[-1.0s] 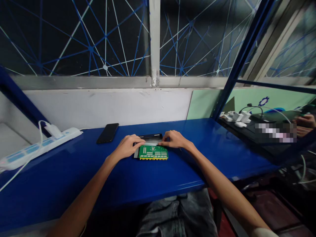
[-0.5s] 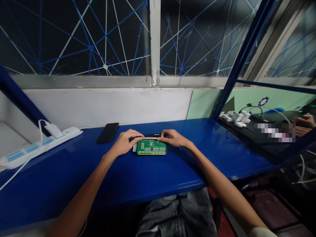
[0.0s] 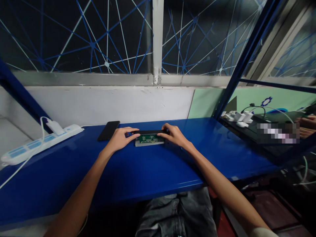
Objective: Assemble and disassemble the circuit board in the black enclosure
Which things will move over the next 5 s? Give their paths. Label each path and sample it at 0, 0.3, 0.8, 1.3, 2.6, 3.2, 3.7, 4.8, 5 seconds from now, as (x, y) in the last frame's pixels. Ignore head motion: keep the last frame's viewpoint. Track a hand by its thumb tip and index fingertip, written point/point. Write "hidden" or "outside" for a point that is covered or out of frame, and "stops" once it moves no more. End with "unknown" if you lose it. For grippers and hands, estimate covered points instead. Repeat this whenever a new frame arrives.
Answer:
left hand: (139, 134)/(139, 131) (138, 136)/(139, 133) (138, 134)/(139, 133) (138, 134)/(138, 132) (139, 135)/(139, 134) (138, 137)/(138, 134) (139, 144)/(139, 135) (141, 140)/(142, 135) (142, 141)/(143, 134)
right hand: (158, 135)/(162, 132) (158, 135)/(161, 132) (157, 133)/(160, 131) (160, 132)/(160, 131) (162, 134)/(162, 134) (161, 137)/(161, 133) (160, 142)/(160, 133) (160, 140)/(161, 136) (159, 139)/(159, 136)

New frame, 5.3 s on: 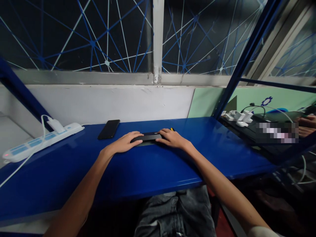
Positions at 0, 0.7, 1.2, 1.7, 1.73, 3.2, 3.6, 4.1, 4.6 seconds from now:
black and yellow screwdriver: hidden hidden hidden hidden hidden (176, 138) (175, 131) (173, 123) (168, 124)
left hand: (142, 141)/(144, 136) (138, 147)/(141, 135) (137, 146)/(138, 137) (136, 147)/(137, 138) (136, 147)/(137, 137) (138, 146)/(141, 132) (148, 147)/(150, 136) (148, 148)/(150, 136) (157, 143)/(156, 140)
right hand: (157, 140)/(157, 135) (159, 145)/(159, 134) (160, 145)/(161, 135) (160, 147)/(162, 135) (160, 147)/(162, 135) (171, 129)/(175, 126) (172, 125)/(173, 125) (172, 119)/(174, 116) (171, 117)/(174, 116)

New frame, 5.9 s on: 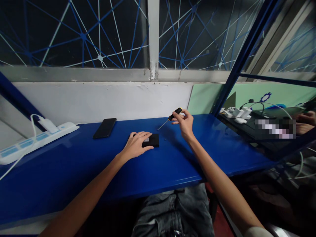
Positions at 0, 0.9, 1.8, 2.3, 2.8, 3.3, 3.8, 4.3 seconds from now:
black enclosure cover with label: (145, 141) (140, 137) (140, 138) (140, 143) stops
black and yellow screwdriver: (169, 119) (168, 118) (169, 122) (170, 127) (169, 132) stops
left hand: (153, 146)/(153, 135) (147, 142)/(144, 130) (148, 143)/(144, 135) (148, 148)/(145, 139) (152, 150)/(152, 135) (157, 149)/(154, 135) (155, 151)/(153, 137) (156, 152)/(154, 136)
right hand: (173, 112)/(178, 113) (173, 112)/(178, 112) (171, 115)/(174, 113) (170, 124)/(174, 124) (172, 132)/(174, 132) stops

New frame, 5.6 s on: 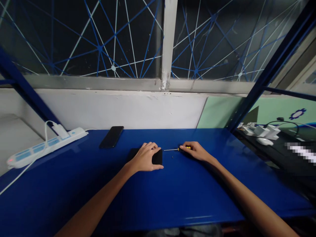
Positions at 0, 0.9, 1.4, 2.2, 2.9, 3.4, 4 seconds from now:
black and yellow screwdriver: (179, 149) (179, 150) (179, 150) (188, 145) (189, 150) (183, 152) (183, 151)
left hand: (164, 168)/(163, 149) (164, 168)/(164, 149) (165, 168)/(165, 149) (164, 168)/(163, 149) (164, 164)/(164, 153) (169, 161)/(167, 160) (168, 158)/(168, 160)
right hand: (181, 148)/(184, 152) (183, 153)/(185, 152) (181, 152)/(183, 151) (189, 140)/(195, 149) (188, 143)/(197, 152) (183, 144)/(193, 153) (184, 143)/(191, 153)

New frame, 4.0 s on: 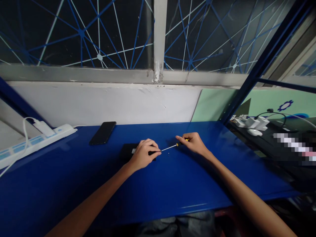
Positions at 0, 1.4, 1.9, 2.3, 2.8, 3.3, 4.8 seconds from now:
left hand: (162, 152)/(162, 154) (155, 161)/(159, 146) (156, 160)/(159, 145) (156, 160)/(158, 144) (156, 159)/(158, 145) (156, 160)/(157, 145) (156, 153)/(158, 140)
right hand: (177, 137)/(185, 146) (174, 141)/(182, 150) (174, 140)/(182, 150) (174, 140)/(183, 150) (173, 140)/(183, 150) (178, 154)/(179, 147) (177, 148)/(178, 145)

